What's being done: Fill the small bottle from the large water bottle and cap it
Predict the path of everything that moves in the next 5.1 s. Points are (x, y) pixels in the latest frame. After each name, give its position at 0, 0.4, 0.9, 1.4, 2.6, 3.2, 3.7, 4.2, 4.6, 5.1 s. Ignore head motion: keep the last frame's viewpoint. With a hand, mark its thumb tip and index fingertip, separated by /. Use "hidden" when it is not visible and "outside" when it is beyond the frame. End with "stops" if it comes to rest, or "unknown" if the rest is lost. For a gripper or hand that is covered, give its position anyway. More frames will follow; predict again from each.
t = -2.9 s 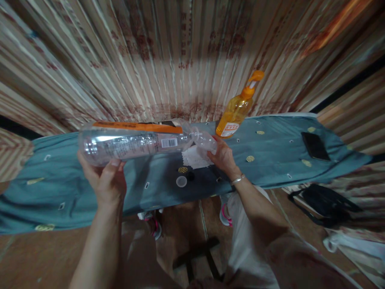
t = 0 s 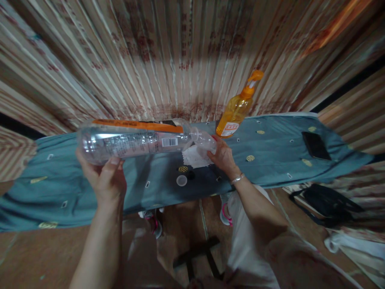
large clear water bottle with orange label: (134, 140) (134, 140) (133, 139) (133, 137) (133, 136) (132, 135) (133, 134) stops
left hand: (123, 158)/(97, 141) (123, 156)/(99, 139) (123, 157)/(99, 142) (121, 155)/(98, 141) (120, 155)/(97, 137) (119, 154)/(97, 133) (120, 154)/(97, 135) (120, 152)/(97, 137) (119, 151)/(98, 133) (117, 148)/(91, 125)

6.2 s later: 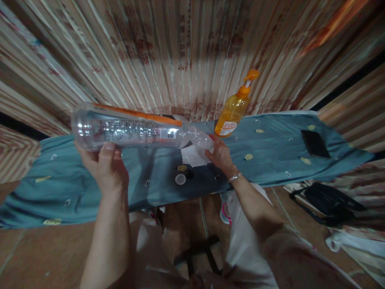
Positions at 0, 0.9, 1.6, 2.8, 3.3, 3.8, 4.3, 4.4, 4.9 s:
left hand: (114, 145)/(87, 122) (112, 143)/(93, 128) (115, 138)/(94, 120) (112, 141)/(95, 123) (114, 143)/(96, 122) (114, 142)/(95, 126) (115, 143)/(97, 126) (114, 142)/(94, 123) (114, 143)/(95, 124)

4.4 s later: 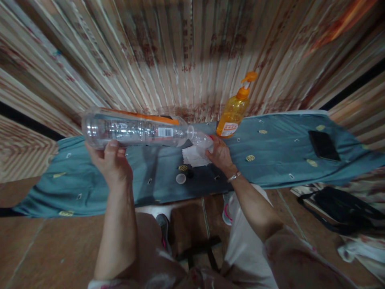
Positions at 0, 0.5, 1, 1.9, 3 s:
left hand: (118, 143)/(102, 126) (118, 143)/(102, 126) (119, 143)/(104, 129) (118, 141)/(103, 127) (118, 143)/(99, 134)

